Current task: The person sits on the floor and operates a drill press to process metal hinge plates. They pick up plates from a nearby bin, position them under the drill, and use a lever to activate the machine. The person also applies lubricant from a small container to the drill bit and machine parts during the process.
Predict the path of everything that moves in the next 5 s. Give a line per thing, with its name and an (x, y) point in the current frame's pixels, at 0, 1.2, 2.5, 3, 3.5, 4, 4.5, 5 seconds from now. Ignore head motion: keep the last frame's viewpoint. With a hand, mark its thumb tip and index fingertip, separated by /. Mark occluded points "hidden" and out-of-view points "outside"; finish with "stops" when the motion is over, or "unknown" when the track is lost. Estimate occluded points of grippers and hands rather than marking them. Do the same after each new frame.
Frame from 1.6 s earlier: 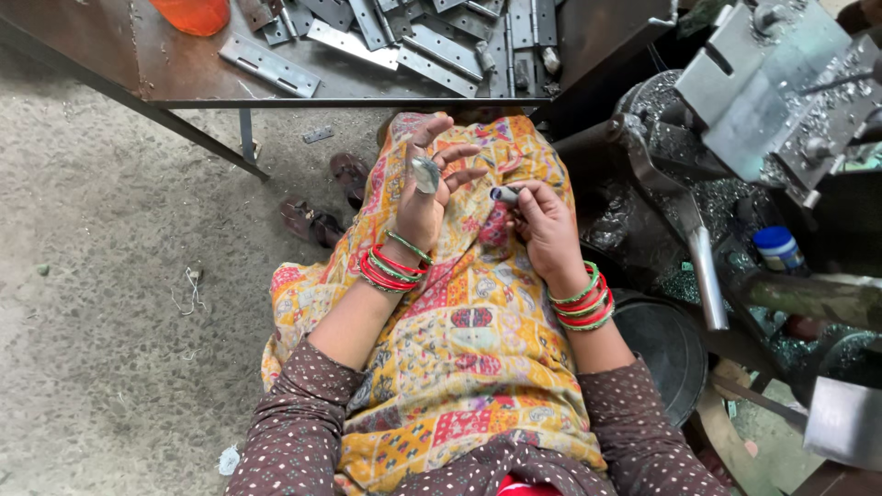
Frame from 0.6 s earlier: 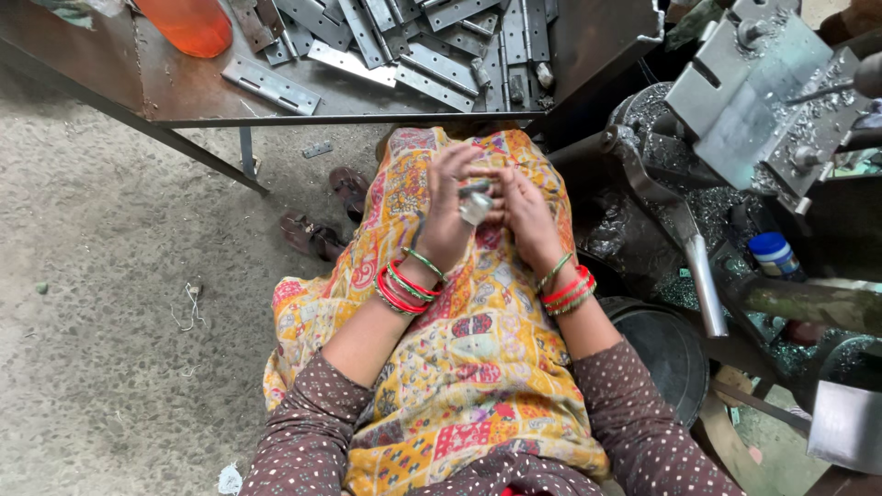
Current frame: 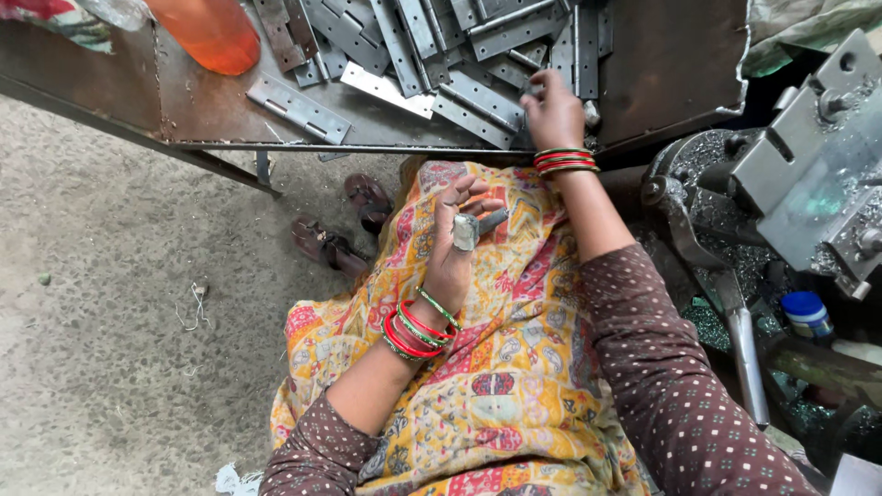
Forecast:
left hand: (468, 224)/(472, 179) (515, 244)/(532, 209) (502, 225)/(511, 187) (531, 237)/(536, 206) (509, 238)/(505, 210) (514, 228)/(521, 213) (583, 268)/(589, 235) (571, 315)/(586, 269)
right hand: (523, 98)/(536, 79) (550, 249)/(556, 225) (537, 197)/(522, 186) (563, 195)/(550, 179) (558, 169)/(551, 153) (565, 155)/(585, 132) (579, 264)/(577, 233) (572, 285)/(558, 262)

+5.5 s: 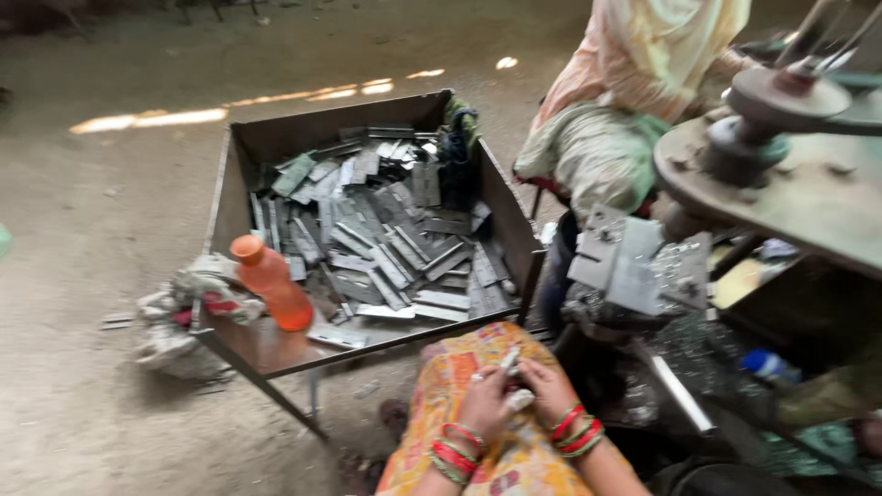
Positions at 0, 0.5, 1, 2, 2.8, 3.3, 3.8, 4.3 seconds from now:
left hand: (521, 391)/(509, 373) (496, 397)/(489, 350) (503, 386)/(497, 344) (511, 388)/(503, 345) (498, 384)/(491, 342) (500, 377)/(487, 340) (475, 369)/(458, 342) (436, 341)/(430, 329)
right hand: (521, 362)/(506, 361) (493, 362)/(479, 353) (509, 354)/(500, 356) (509, 349)/(500, 351) (498, 352)/(490, 344) (490, 355)/(483, 347) (491, 364)/(491, 344) (475, 370)/(472, 350)

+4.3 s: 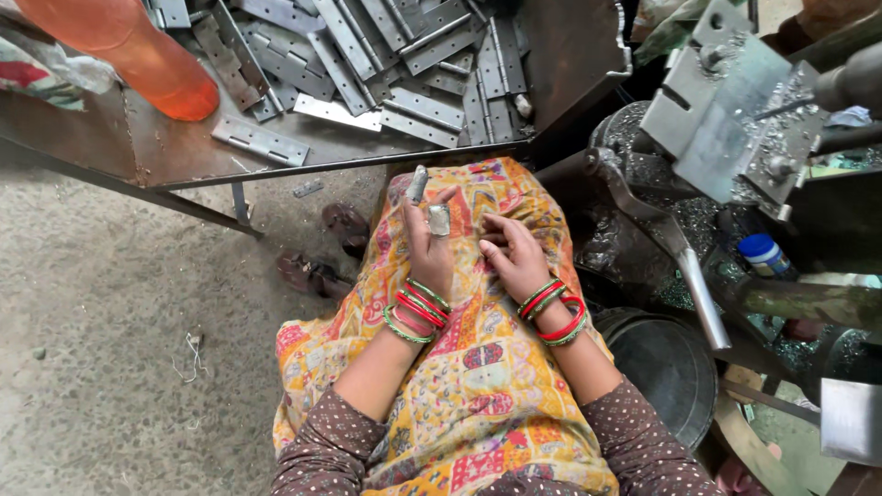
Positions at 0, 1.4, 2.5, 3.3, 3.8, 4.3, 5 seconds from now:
left hand: (441, 210)/(435, 184) (463, 224)/(471, 206) (487, 227)/(473, 193) outside outside outside (447, 201)/(430, 184)
right hand: (485, 244)/(486, 216) (484, 255)/(488, 236) (484, 249)/(481, 228) unknown

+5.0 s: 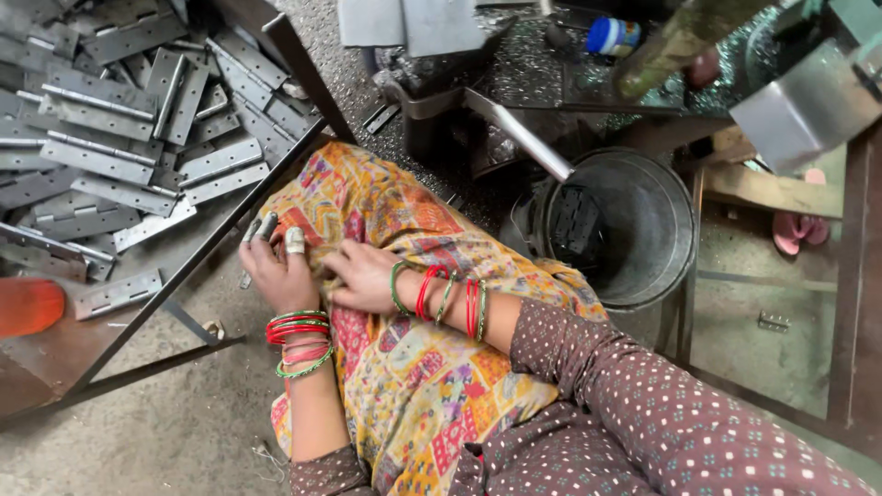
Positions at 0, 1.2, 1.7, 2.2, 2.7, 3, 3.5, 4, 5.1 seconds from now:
steel hinge: (223, 172) (223, 172) (223, 172) (237, 172) (251, 168) stops
left hand: (292, 234)/(271, 231) (223, 201)/(222, 181) (227, 199)/(224, 185) (231, 202)/(222, 190) (288, 227)/(262, 204) (349, 224)/(336, 196) (278, 241)/(296, 214) (283, 237)/(300, 214) (265, 240)/(285, 221)
right hand: (334, 292)/(331, 266) (340, 279)/(345, 270) (333, 276)/(340, 275) (346, 275)/(349, 271) (347, 278)/(346, 272) (355, 277)/(345, 270) (354, 281)/(347, 270) (355, 280)/(347, 268) (336, 285)/(326, 269)

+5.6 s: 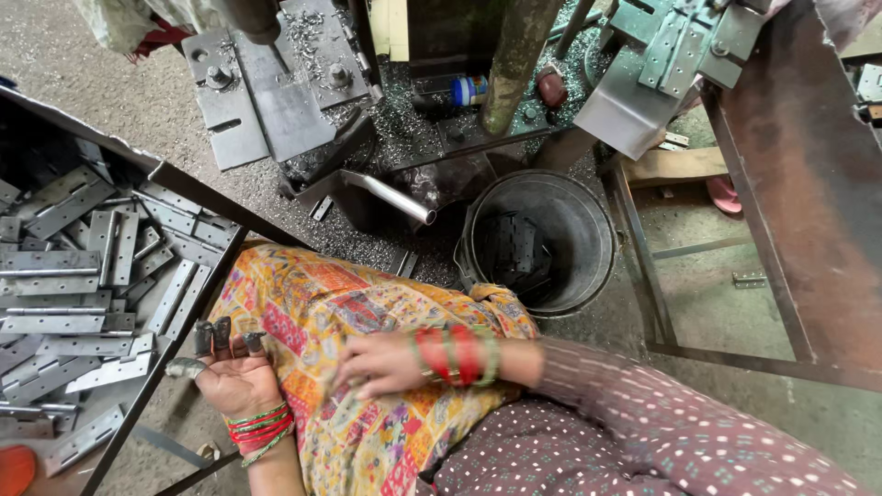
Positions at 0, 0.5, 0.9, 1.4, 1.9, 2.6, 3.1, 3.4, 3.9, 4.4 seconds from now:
small red jar: (551, 88) (551, 88) (547, 90) (555, 89) (565, 89) (101, 277) (162, 268) (298, 234) (470, 137) (425, 115)
left hand: (186, 356)/(203, 331) (183, 359)/(211, 331) (186, 350)/(221, 319) (201, 328)/(236, 300) (225, 330)/(253, 304) (206, 343)/(232, 312) (216, 335)/(239, 308) (214, 335)/(238, 307) (212, 332)/(241, 307) (215, 320)/(247, 298)
right hand: (362, 401)/(343, 385) (550, 122)/(549, 99) (548, 86)/(552, 85) (544, 85)/(566, 76) (566, 97)/(603, 49) (208, 260)/(169, 171) (240, 263)/(210, 179) (340, 238)/(320, 168) (472, 154)/(486, 110) (420, 127)/(437, 83)

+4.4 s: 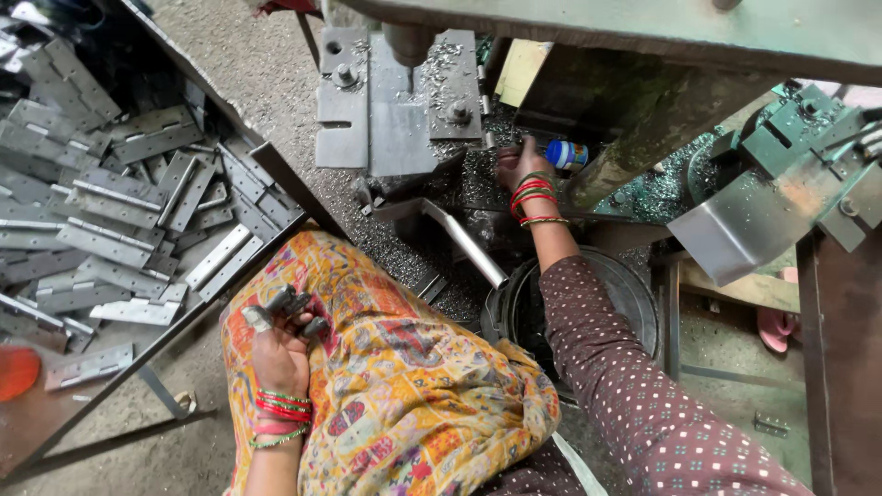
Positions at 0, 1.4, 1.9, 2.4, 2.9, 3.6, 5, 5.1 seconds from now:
white plastic bottle: hidden hidden (730, 188) outside outside outside (132, 481) (149, 461)
white bottle cap: hidden hidden (778, 179) outside outside outside (145, 456) (128, 464)
left hand: (251, 311)/(286, 295) (273, 304)/(308, 290) (333, 316)/(320, 293) outside outside outside (189, 457)/(114, 457) (202, 445)/(135, 443)
right hand: (496, 170)/(526, 133) (664, 128)/(679, 107) (730, 193)/(756, 186) outside/(422, 494) outside outside outside/(74, 479) (148, 487)/(79, 463)

